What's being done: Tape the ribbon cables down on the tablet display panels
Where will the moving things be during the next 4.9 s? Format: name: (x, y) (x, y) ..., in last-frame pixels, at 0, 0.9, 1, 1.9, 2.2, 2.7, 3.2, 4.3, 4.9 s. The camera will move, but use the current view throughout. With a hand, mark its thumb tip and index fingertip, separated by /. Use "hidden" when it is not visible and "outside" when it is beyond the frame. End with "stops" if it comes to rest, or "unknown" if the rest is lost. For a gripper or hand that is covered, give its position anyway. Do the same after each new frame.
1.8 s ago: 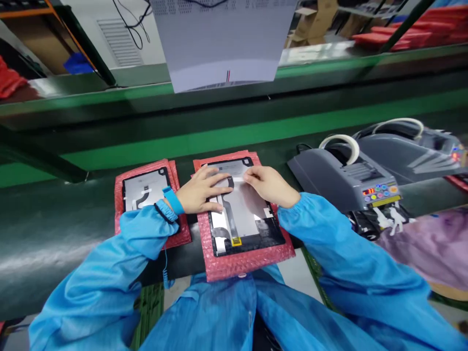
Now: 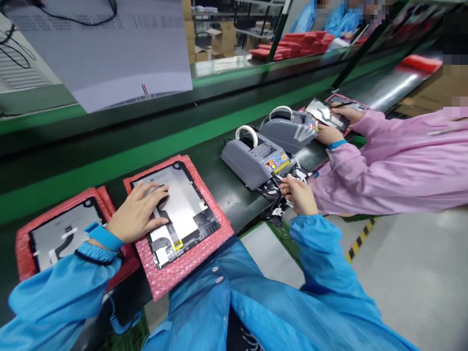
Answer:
white tape strip: (279, 178) (296, 169) (290, 169) (197, 169) (196, 172) (196, 174) (201, 178) (191, 192) (190, 193)
white tape strip: hidden (278, 177) (270, 181) (195, 192) (196, 194) (197, 196) stops
left hand: (169, 221)/(169, 195) (169, 188)/(165, 186) (175, 189)/(173, 188) (194, 192)/(189, 200) (192, 193)/(187, 201) (193, 195)/(189, 203) (183, 190)/(181, 190) (189, 190)/(186, 199) (178, 195)/(172, 191)
right hand: (282, 174)/(281, 182) (279, 178)/(298, 175) (268, 181)/(286, 172) (195, 191)/(204, 173) (198, 191)/(201, 176) (200, 193)/(200, 179) (199, 184)/(206, 181) (196, 190)/(200, 191) (193, 191)/(204, 190)

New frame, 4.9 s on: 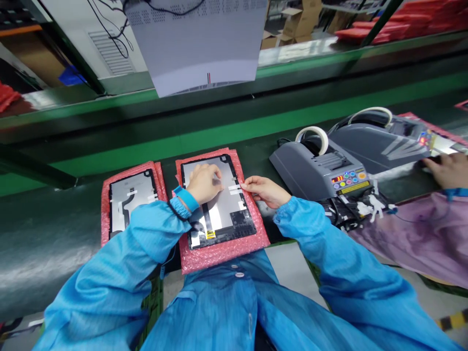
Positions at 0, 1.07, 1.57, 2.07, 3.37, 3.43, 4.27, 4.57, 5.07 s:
tablet display panel on pink bubble wrap: (216, 202) (152, 227) (140, 207) (132, 203) stops
white tape strip: hidden (142, 192) (138, 189) (132, 187) stops
white tape strip: (235, 187) (174, 199) (156, 194) (151, 195) stops
white tape strip: (235, 192) (172, 210) (157, 198) (151, 199) stops
left hand: (221, 185)/(216, 180) (107, 236)/(116, 210) (109, 217)/(111, 207) (109, 211)/(106, 202) (206, 201)/(213, 182) (206, 202)/(213, 183) (206, 203)/(213, 183) (205, 201)/(212, 184) (210, 185)/(213, 174)
right hand: (238, 185)/(247, 187) (156, 217)/(151, 206) unknown

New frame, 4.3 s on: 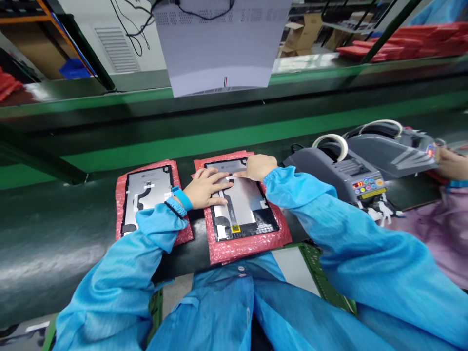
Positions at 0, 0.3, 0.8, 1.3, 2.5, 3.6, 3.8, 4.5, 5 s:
white tape strip: hidden hidden (371, 201) (385, 200) (280, 168) (272, 174) (265, 182) (256, 186) (256, 188)
white tape strip: hidden hidden hidden (358, 202) (265, 188) (256, 193) stops
left hand: (228, 204)/(232, 184) (227, 202)/(232, 184) (233, 186)/(234, 175) (257, 189)/(253, 181) (259, 188)/(254, 192) (249, 184)/(247, 183) (259, 177)/(254, 180) (252, 182)/(247, 189) (251, 185)/(247, 190)
right hand: (233, 176)/(247, 173) (320, 187)/(318, 201) (372, 198)/(368, 207) (367, 199)/(377, 204) (267, 186)/(279, 174) (266, 184)/(271, 179) (268, 183)/(268, 186) (260, 184)/(262, 187) (256, 187)/(263, 187)

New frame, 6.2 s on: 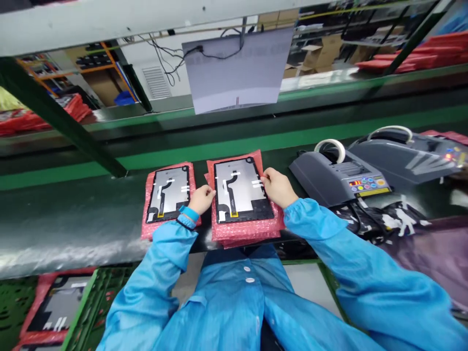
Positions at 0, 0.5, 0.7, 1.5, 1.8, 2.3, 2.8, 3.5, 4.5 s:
tablet display panel on pink bubble wrap: (241, 191) (247, 191) (243, 189) (172, 196) (172, 190) stops
white tape strip: (234, 175) (243, 173) (239, 170) (172, 181) stops
white tape strip: (257, 182) (264, 181) (262, 178) (188, 188) hidden hidden hidden hidden (187, 185)
white tape strip: (257, 186) (264, 185) (261, 182) (189, 191) hidden hidden hidden hidden (186, 189)
white tape strip: hidden hidden hidden hidden (386, 213) (300, 183) (238, 176) (237, 177) hidden
left hand: (213, 192)/(213, 197) (219, 186)/(217, 191) (210, 183)/(212, 188) (145, 197)/(145, 201) (191, 176)/(192, 177) (230, 184)/(237, 181) (232, 194)/(238, 183) (233, 195)/(238, 182) (253, 186)/(251, 178)
right hand: (262, 179)/(262, 181) (253, 183)/(256, 178) (247, 180)/(250, 174) (269, 170)/(268, 165) (382, 203)/(380, 213) (303, 183)/(305, 190) (241, 173)/(241, 177) (239, 173)/(249, 173) (392, 199)/(387, 209)

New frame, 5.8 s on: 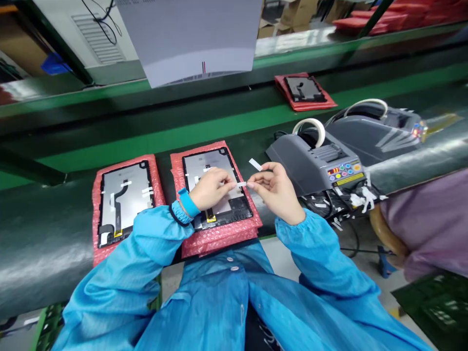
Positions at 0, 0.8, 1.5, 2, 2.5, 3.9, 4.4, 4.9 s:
white tape strip: (255, 164) (246, 162) (246, 162) (242, 164) (243, 168) (234, 178) stops
white tape strip: (242, 184) (237, 178) (237, 178) (236, 180) (237, 181) (233, 183) stops
left hand: (236, 184)/(231, 189) (232, 178)/(228, 184) (233, 177)/(229, 183) (231, 178)/(227, 185) (230, 182)/(224, 183) (227, 173)/(225, 179) (227, 175)/(224, 180) (231, 180)/(224, 176)
right hand: (246, 183)/(261, 171) (239, 178)/(252, 166) (237, 178)/(250, 165) (237, 181)/(246, 166) (235, 182)/(248, 170) (236, 173)/(238, 176) (235, 175)/(238, 178) (230, 178)/(240, 179)

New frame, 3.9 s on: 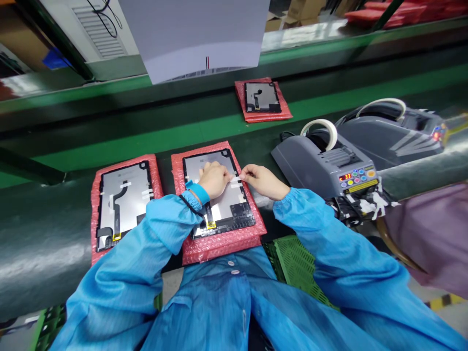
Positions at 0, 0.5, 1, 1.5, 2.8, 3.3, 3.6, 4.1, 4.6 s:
tablet display panel on pink bubble wrap: (216, 193) (216, 193) (216, 193) (217, 192) (132, 208) (125, 202) stops
stack of display panels in pink bubble wrap: (262, 98) (262, 98) (262, 98) (262, 98) hidden (204, 101) (206, 109) (221, 204) (221, 202)
white tape strip: hidden hidden hidden (209, 170) (129, 185) stops
white tape strip: (237, 179) (236, 181) (235, 180) (235, 178) (156, 187) (154, 188) (154, 188) (154, 188) hidden
white tape strip: (236, 185) (236, 185) (236, 185) (236, 184) (157, 193) (153, 193) (153, 193) (153, 193) hidden
left hand: (231, 176)/(228, 181) (230, 177)/(227, 183) (235, 182)/(227, 179) (178, 187)/(177, 195) (98, 204)/(101, 208) (81, 209)/(81, 211) (130, 189)/(137, 180) (195, 216)/(186, 194) (199, 190)/(214, 188)

